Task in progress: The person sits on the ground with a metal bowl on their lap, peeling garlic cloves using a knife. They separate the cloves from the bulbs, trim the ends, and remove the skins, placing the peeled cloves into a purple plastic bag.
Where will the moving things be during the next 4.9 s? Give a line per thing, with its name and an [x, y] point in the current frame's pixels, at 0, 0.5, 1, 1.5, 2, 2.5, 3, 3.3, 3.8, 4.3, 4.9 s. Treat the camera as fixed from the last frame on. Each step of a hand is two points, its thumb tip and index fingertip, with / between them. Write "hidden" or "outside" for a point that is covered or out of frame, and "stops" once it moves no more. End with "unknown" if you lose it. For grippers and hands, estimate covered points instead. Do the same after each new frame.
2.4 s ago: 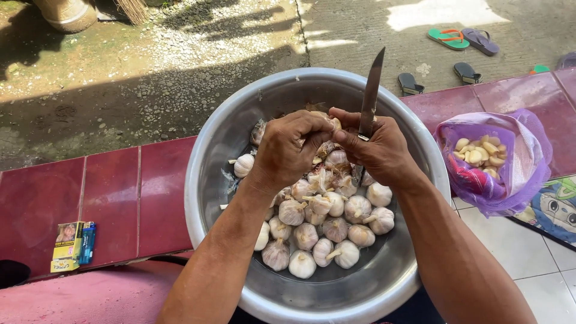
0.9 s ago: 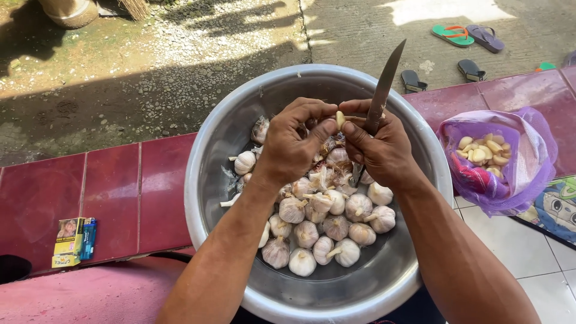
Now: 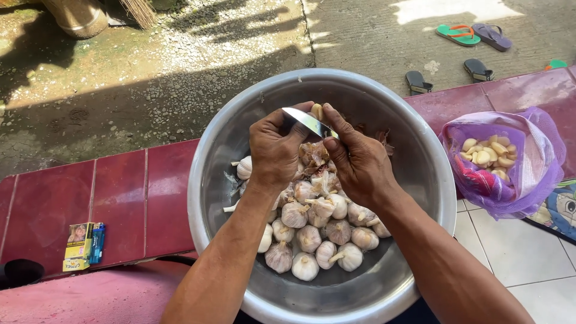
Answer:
kitchen knife: [322, 130] [321, 125] [328, 117] [332, 114] [343, 115] [320, 124] [323, 125] [323, 127] [346, 108] [322, 131] [324, 129]
small garlic clove: [317, 112] [316, 108] [327, 110] [327, 112] [327, 113] [318, 109] [324, 114] [325, 116] [329, 123] [322, 117] [322, 120]
left hand: [314, 116]/[313, 105] [313, 109]/[313, 107] [325, 113]/[322, 108] [332, 118]/[329, 111] [323, 115]/[321, 106] [308, 116]/[310, 98] [319, 122]/[320, 112] [319, 124]/[320, 109] [320, 124]/[325, 111] [313, 121]/[318, 106] [313, 122]/[320, 109]
right hand: [331, 140]/[328, 106] [328, 131]/[321, 98] [337, 129]/[328, 109] [344, 128]/[338, 116] [354, 115]/[339, 107] [331, 137]/[328, 105] [332, 134]/[326, 110] [332, 136]/[326, 115] [356, 121]/[348, 111] [331, 140]/[325, 113] [340, 143]/[335, 121]

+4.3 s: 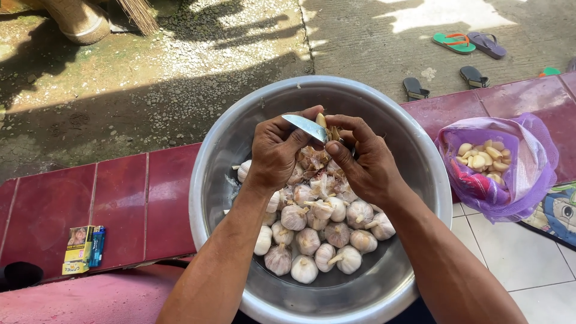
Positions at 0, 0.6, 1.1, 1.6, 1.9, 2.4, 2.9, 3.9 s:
kitchen knife: [320, 134] [323, 132] [326, 129] [340, 119] [344, 122] [346, 122] [344, 135] [346, 143]
small garlic clove: [320, 121] [321, 123] [325, 136] [317, 143] [325, 151] [318, 155] [316, 151] hidden
left hand: [312, 124]/[316, 110] [312, 126]/[318, 113] [321, 133]/[326, 129] [311, 142]/[317, 131] [319, 147]/[317, 136] [312, 153]/[314, 140] [314, 150]/[318, 141] [344, 122]/[356, 112]
right hand: [329, 142]/[324, 117] [339, 145]/[333, 124] [336, 138]/[330, 123] [348, 148]/[346, 105] [332, 151]/[347, 98] [348, 149]/[345, 100] [347, 161]/[342, 124] [348, 164]/[342, 130]

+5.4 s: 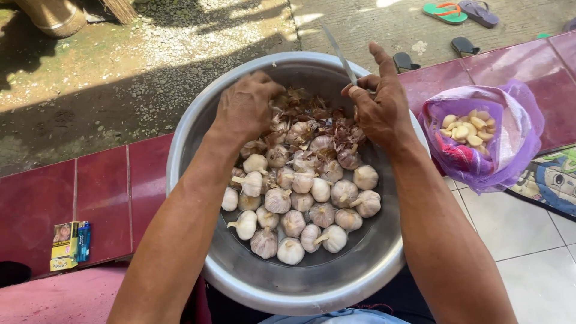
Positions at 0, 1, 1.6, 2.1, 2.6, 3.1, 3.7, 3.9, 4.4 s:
kitchen knife: [351, 76] [360, 70] [358, 70] [338, 92] [325, 99] [316, 103] [298, 106] [310, 104] [315, 103]
left hand: [281, 105]/[285, 99] [333, 131]/[312, 136] [358, 144]/[350, 157] [302, 127]/[298, 97] [292, 128]/[298, 98] [297, 117]/[298, 89] [292, 121]/[292, 114] [295, 122]/[299, 112] [292, 120]/[301, 109]
right hand: [354, 88]/[373, 43] [362, 82]/[386, 37] [360, 83]/[386, 36] [320, 99]/[321, 103] [302, 121]/[307, 106] [294, 127]/[300, 96] [295, 136]/[298, 110] [301, 132]/[300, 112] [313, 124]/[301, 107]

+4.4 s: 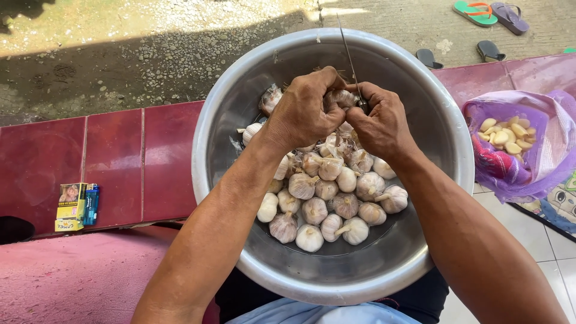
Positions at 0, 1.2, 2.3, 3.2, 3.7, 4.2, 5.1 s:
kitchen knife: [357, 88] [366, 85] [368, 79] [382, 77] [397, 68] [388, 73] [390, 74]
purplish garlic bulb: [341, 99] [345, 94] [338, 98] [321, 81] [318, 119] [316, 151] [316, 151]
plump garlic clove: hidden hidden hidden [357, 100] [366, 86] [357, 93] [352, 92]
left hand: [334, 103]/[345, 93] [316, 84]/[327, 70] [349, 104]/[352, 86] [315, 81]/[334, 65] [317, 140]/[329, 136] [319, 99]/[318, 95] [356, 86]/[358, 83]
right hand: [353, 111]/[341, 91] [350, 108]/[342, 80] [353, 87]/[352, 81] [368, 83]/[353, 84] [384, 78]/[373, 69] [374, 83]/[367, 73] [370, 79]/[360, 85]

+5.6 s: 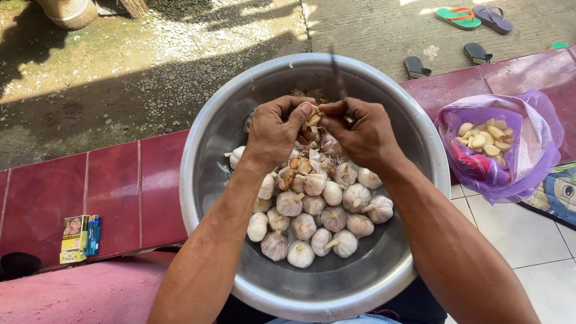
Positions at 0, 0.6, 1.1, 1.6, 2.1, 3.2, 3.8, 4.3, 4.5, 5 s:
kitchen knife: [344, 97] [325, 91] [312, 117] [313, 117] [314, 119] [317, 98] [331, 98] [345, 88] [346, 88] [347, 101]
plump garlic clove: [312, 115] [308, 107] [304, 101] [303, 101] [304, 103] [319, 101] [312, 104] [315, 108] [317, 108] [317, 116]
left hand: [313, 105]/[317, 103] [297, 96]/[309, 88] [303, 108]/[307, 88] [303, 106]/[304, 86] [305, 109]/[303, 86] [320, 103]/[320, 96] [307, 104]/[314, 88] [321, 116]/[320, 92] [322, 121]/[317, 97] [321, 126]/[317, 108]
right hand: [319, 122]/[319, 110] [339, 105]/[326, 79] [320, 124]/[311, 84] [322, 123]/[309, 86] [322, 129]/[307, 98] [324, 110]/[320, 101] [338, 91]/[337, 107] [352, 82]/[350, 94] [337, 91]/[332, 93] [318, 118]/[322, 119]

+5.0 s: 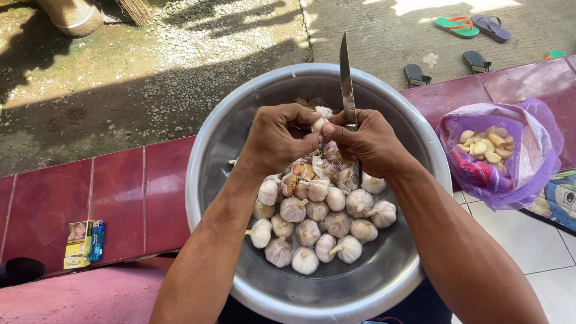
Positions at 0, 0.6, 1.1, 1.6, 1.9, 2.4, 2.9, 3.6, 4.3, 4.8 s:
kitchen knife: [350, 110] [353, 109] [363, 108] [363, 102] [366, 104] [361, 106] [357, 109] [377, 98] [368, 101] [526, 122]
plump garlic clove: [320, 124] [326, 127] [332, 116] [330, 116] [330, 111] [324, 123] [321, 117] [343, 105] [342, 111] hidden
left hand: [324, 134]/[321, 117] [302, 114]/[299, 109] [336, 125]/[330, 125] [303, 103]/[309, 103] [327, 118]/[322, 104] [319, 107]/[324, 118] [313, 101]/[318, 115] [311, 101]/[314, 108] [329, 114]/[331, 112] [330, 120]/[333, 118]
right hand: [322, 126]/[325, 127] [332, 119]/[329, 124] [339, 118]/[343, 123] [335, 115]/[333, 116] [338, 118]/[337, 113] [322, 127]/[326, 117] [319, 127]/[329, 115] [350, 109]/[343, 99] [348, 105]/[337, 103] [497, 135]/[510, 138]

